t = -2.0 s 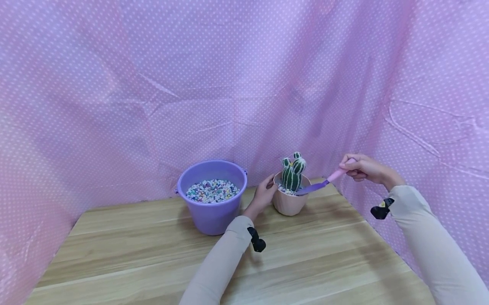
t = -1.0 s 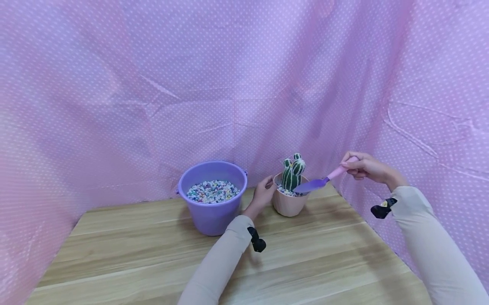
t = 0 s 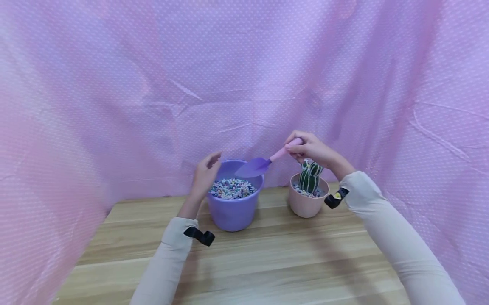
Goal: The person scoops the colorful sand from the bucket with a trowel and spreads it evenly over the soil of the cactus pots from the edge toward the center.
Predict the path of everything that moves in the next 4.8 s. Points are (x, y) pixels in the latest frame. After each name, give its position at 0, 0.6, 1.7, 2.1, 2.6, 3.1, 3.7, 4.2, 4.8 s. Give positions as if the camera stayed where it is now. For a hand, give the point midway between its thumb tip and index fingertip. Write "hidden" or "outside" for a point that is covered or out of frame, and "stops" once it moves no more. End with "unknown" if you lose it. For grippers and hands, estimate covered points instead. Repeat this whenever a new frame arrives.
purple trowel with pink handle: (269, 160) (248, 170) (237, 177) stops
left hand: (218, 157) (205, 174) stops
right hand: (286, 148) (256, 157) (243, 167) (241, 168) (243, 172) (244, 173) (245, 172) (247, 172) (250, 169)

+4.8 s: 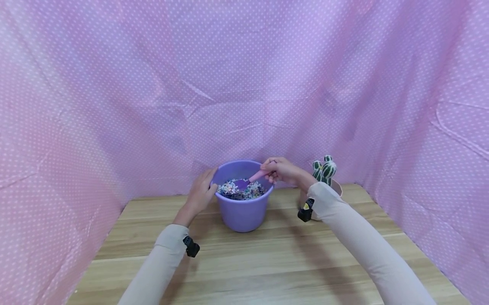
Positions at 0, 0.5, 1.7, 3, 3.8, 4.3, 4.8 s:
purple trowel with pink handle: (248, 180) (252, 180) (268, 169) (319, 157) (350, 176) (355, 188) (354, 192)
left hand: (214, 176) (213, 176) (213, 176) (229, 171) (301, 179) (303, 184) (308, 184)
right hand: (261, 170) (266, 170) (285, 159) (342, 147) (375, 167) (379, 180) (376, 183)

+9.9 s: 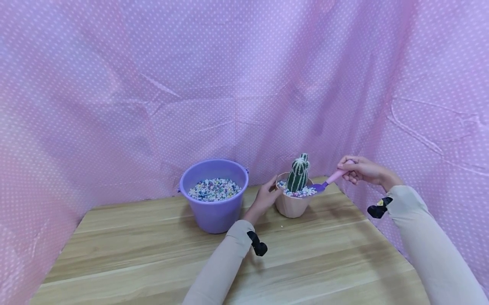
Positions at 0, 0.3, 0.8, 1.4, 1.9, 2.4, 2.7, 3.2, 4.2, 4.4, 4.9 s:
purple trowel with pink handle: (325, 184) (326, 184) (327, 184) (327, 184) (328, 183) (328, 182) (326, 183) (327, 183) (329, 176) (326, 167) (280, 154)
right hand: (341, 170) (342, 169) (342, 169) (343, 169) (344, 168) (343, 167) (342, 167) (343, 168) (349, 160) (348, 153) (300, 141)

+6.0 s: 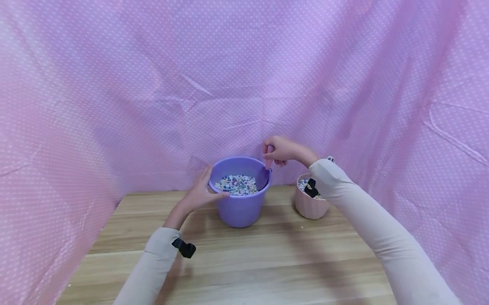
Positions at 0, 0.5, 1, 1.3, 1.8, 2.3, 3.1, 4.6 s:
purple trowel with pink handle: (267, 169) (262, 172) (261, 174) (260, 174) (259, 176) (256, 176) (255, 174) (267, 164)
right hand: (264, 157) (262, 160) (261, 166) (263, 165) (262, 164) (265, 164) (269, 166) (284, 153)

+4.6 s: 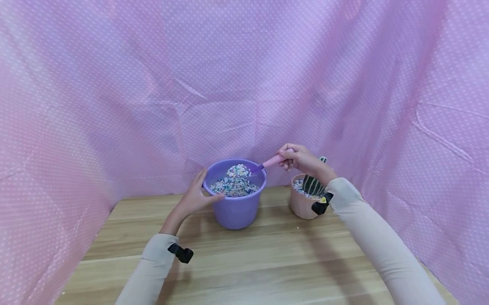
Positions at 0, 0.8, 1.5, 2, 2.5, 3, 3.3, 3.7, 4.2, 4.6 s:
purple trowel with pink handle: (261, 166) (316, 159) (341, 183) (345, 188) stops
left hand: (212, 181) (229, 171) (289, 177) (292, 184) (297, 183) stops
right hand: (278, 155) (337, 150) (363, 174) (366, 180) (366, 183) (362, 181) stops

